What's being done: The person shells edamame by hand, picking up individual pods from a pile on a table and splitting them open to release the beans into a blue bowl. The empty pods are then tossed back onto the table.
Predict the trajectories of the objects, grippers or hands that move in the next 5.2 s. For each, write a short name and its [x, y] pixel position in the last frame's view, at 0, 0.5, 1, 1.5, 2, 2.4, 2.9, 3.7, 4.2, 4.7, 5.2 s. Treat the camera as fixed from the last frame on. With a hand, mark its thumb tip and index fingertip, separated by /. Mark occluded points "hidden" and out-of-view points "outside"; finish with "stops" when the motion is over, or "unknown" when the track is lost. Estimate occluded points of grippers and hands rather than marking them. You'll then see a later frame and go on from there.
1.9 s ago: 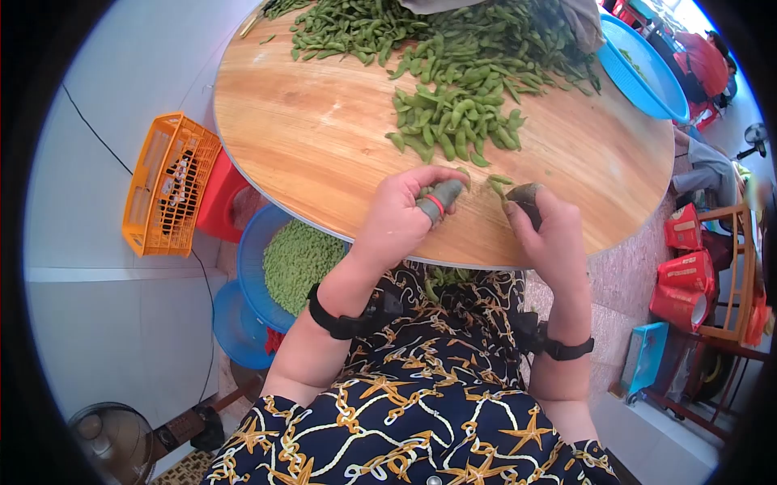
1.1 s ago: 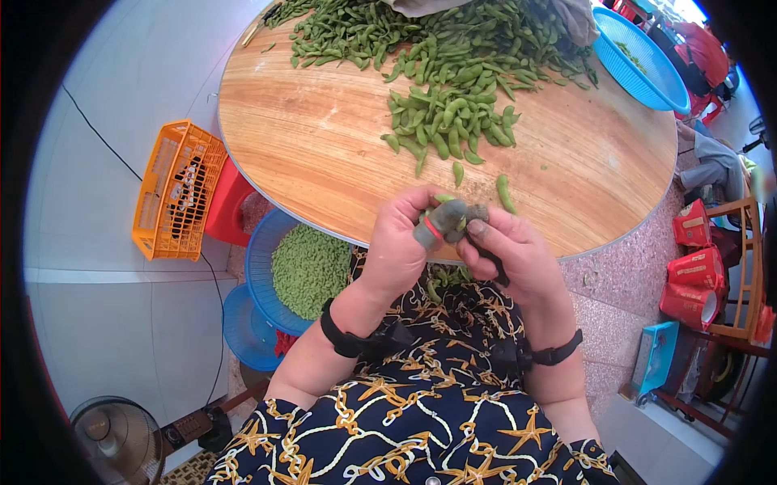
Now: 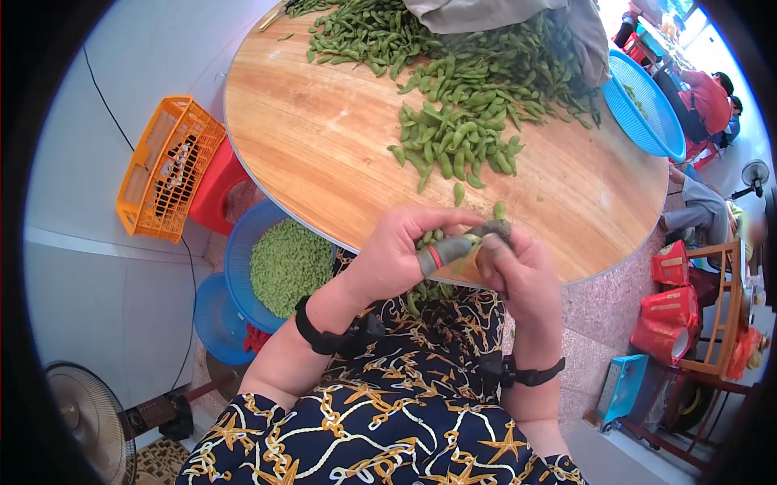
green edamame pod: [474, 241] [397, 317] hidden hidden hidden hidden hidden hidden hidden hidden hidden
green edamame pod: [499, 212] [499, 212] [498, 211] [461, 227] [459, 242] [452, 203] [463, 203] hidden hidden hidden hidden
green edamame pod: hidden hidden hidden hidden hidden hidden [470, 176] [489, 192] [461, 238] [448, 232] hidden
handful of shelled beans: [430, 238] [422, 231] [415, 225] [419, 228] [423, 231] [434, 210] [436, 194] hidden hidden [425, 236] [366, 224]
left hand: [466, 248]/[478, 224] [407, 198]/[412, 195] [445, 220]/[455, 207] [458, 228]/[463, 215] [457, 234]/[460, 228] [470, 212]/[470, 202] [456, 193]/[461, 175] [448, 207]/[453, 193] [467, 215]/[466, 211] [460, 236]/[461, 232] [392, 224]/[398, 213]
right hand: [488, 234]/[477, 243] [436, 279]/[442, 267] [502, 228]/[517, 227] [493, 233]/[482, 240] [476, 247]/[463, 260] [470, 231]/[464, 244] [472, 210]/[473, 218] [509, 211]/[507, 215] [489, 237]/[486, 243] [461, 245]/[462, 259] [424, 187]/[449, 187]

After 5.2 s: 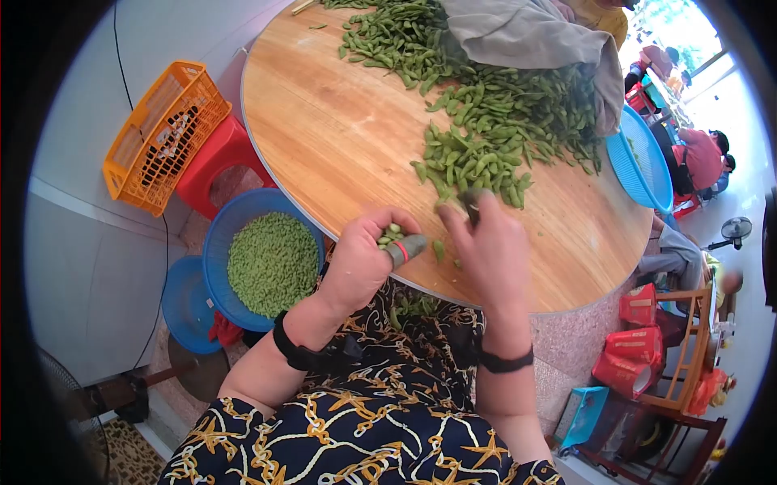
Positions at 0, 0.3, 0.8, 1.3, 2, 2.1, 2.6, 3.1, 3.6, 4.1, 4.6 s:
green edamame pod: [438, 250] [438, 250] [438, 250] [466, 238] [471, 264] [469, 266] [443, 250] [417, 241] hidden hidden hidden
green edamame pod: [419, 171] [419, 171] [419, 171] [419, 171] [419, 171] [419, 171] [419, 171] [413, 173] [427, 208] [445, 254] [453, 260]
left hand: [416, 239]/[424, 229] [429, 254]/[444, 250] [251, 218]/[255, 196] [466, 269]/[477, 248] [472, 244]/[474, 252] [476, 248]/[477, 257] [436, 242]/[448, 234] [393, 246]/[423, 224] [412, 222]/[416, 207] [449, 231]/[446, 238] [455, 249]/[450, 251]
right hand: [451, 209]/[472, 213] [466, 218]/[475, 217] [449, 221]/[463, 213] [476, 254]/[470, 259] [481, 265]/[468, 269] [479, 267]/[468, 275] [453, 248]/[446, 256] [422, 187]/[438, 185] [431, 230]/[446, 226] [464, 262]/[450, 275] [461, 264]/[449, 269]

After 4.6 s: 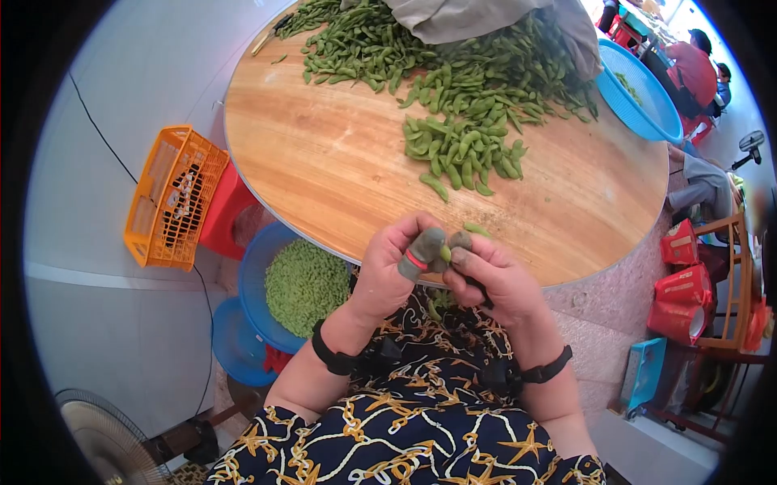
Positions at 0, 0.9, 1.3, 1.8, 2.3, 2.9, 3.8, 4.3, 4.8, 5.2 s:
long green edamame pod: [433, 186] [438, 222] [449, 242] [460, 255] [464, 235] [493, 279] hidden hidden hidden hidden
left hand: [440, 243]/[439, 245] [425, 224]/[438, 211] [443, 221]/[438, 217] [466, 238]/[469, 246] [460, 240]/[460, 221] [480, 269]/[493, 259] [481, 227]/[480, 220] [496, 247]/[491, 238] [464, 241]/[473, 220] [470, 251]/[486, 244]
right hand: [456, 255]/[444, 262] [458, 232]/[454, 241] [471, 248]/[465, 275] [471, 263]/[468, 280] [475, 244]/[473, 259] [512, 184]/[525, 181] [498, 249]/[494, 268] [488, 258]/[488, 274] [494, 253]/[485, 269] [498, 235]/[492, 220]

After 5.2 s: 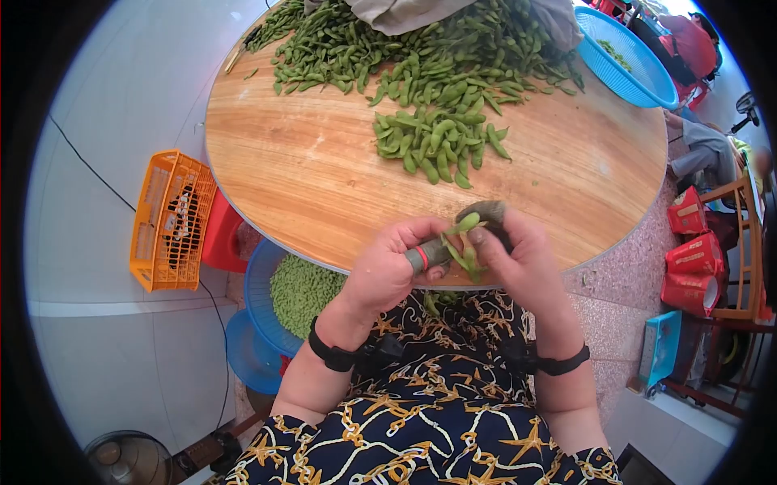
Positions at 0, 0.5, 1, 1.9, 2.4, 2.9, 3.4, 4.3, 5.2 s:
sprig of edamame pods: [463, 234] [450, 244] [425, 204] [401, 201] [406, 212] [396, 202] [400, 200] hidden hidden
left hand: [446, 251]/[462, 242] [439, 246]/[450, 235] [446, 231]/[452, 222] [441, 229]/[441, 219] [445, 244]/[453, 238] [439, 227]/[440, 215] [438, 227]/[440, 229] [437, 224]/[449, 218] [412, 226]/[422, 217]
right hand: [475, 231]/[467, 215] [472, 244]/[470, 228] [476, 228]/[466, 249] [474, 240]/[462, 263] [471, 248]/[462, 264] [459, 245]/[450, 260] [455, 245]/[448, 263] [512, 139]/[510, 131] [464, 220]/[468, 206]

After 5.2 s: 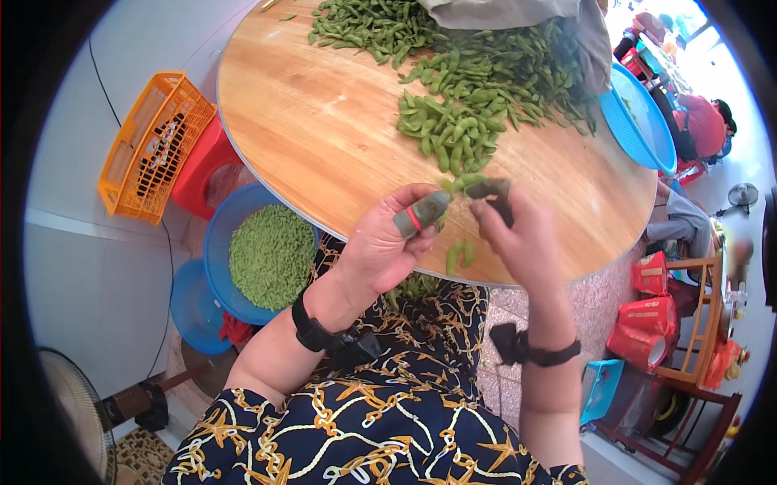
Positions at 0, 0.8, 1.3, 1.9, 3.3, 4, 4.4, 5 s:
green edamame pod: [465, 183] [473, 238] [455, 231] hidden hidden hidden hidden hidden
green edamame pod: hidden hidden hidden [468, 180] [453, 197] [447, 197] hidden hidden
green edamame pod: hidden hidden hidden hidden hidden [468, 177] [474, 171] [462, 217]
left hand: [428, 201]/[437, 195] [468, 245]/[469, 235] [443, 225]/[450, 213] [448, 235]/[453, 228] [472, 210]/[468, 197] [440, 175]/[456, 169] [447, 183]/[459, 172] [455, 201]/[464, 197]
right hand: [475, 210]/[480, 199] [474, 237]/[477, 227] [475, 232]/[478, 224] [482, 189]/[492, 182] [476, 217]/[471, 226] [451, 209]/[464, 205] [492, 191]/[486, 197] [465, 224]/[471, 217]

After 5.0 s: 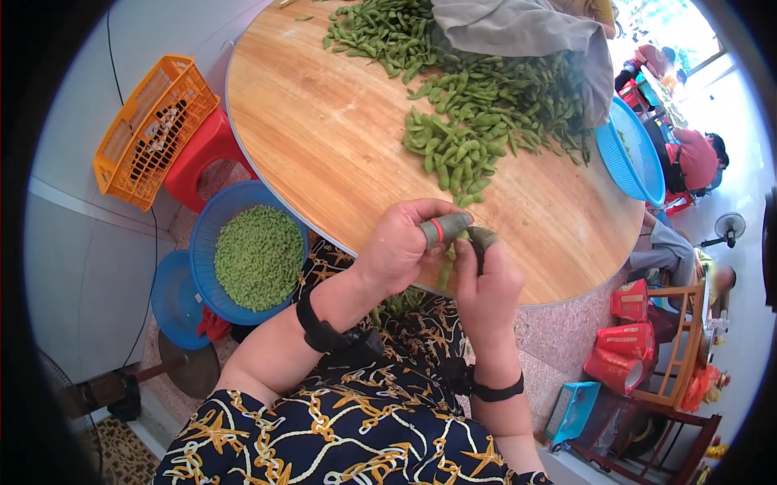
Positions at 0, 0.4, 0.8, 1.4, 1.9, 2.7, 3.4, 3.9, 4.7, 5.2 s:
green edamame pod: [461, 235] [467, 247] [448, 270] hidden hidden hidden hidden hidden hidden hidden
green edamame pod: hidden hidden hidden [484, 205] [459, 236] [468, 235] [476, 294] [452, 275] hidden hidden
green edamame pod: hidden hidden hidden hidden hidden hidden hidden hidden [456, 240] [460, 258]
left hand: [456, 220]/[464, 217] [467, 244]/[475, 231] [447, 210]/[452, 210] [456, 215]/[463, 208] [463, 226]/[463, 225] [469, 252]/[475, 239] [470, 274]/[482, 271] [477, 251]/[476, 241] [451, 230]/[459, 223] [453, 245]/[453, 241]
right hand: [463, 243]/[469, 236] [483, 231]/[475, 249] [466, 265]/[466, 274] [486, 219]/[489, 223] [476, 248]/[460, 258] [481, 254]/[475, 264] [474, 290]/[467, 305] [477, 259]/[471, 273] [454, 260]/[464, 259] [444, 277]/[458, 279]

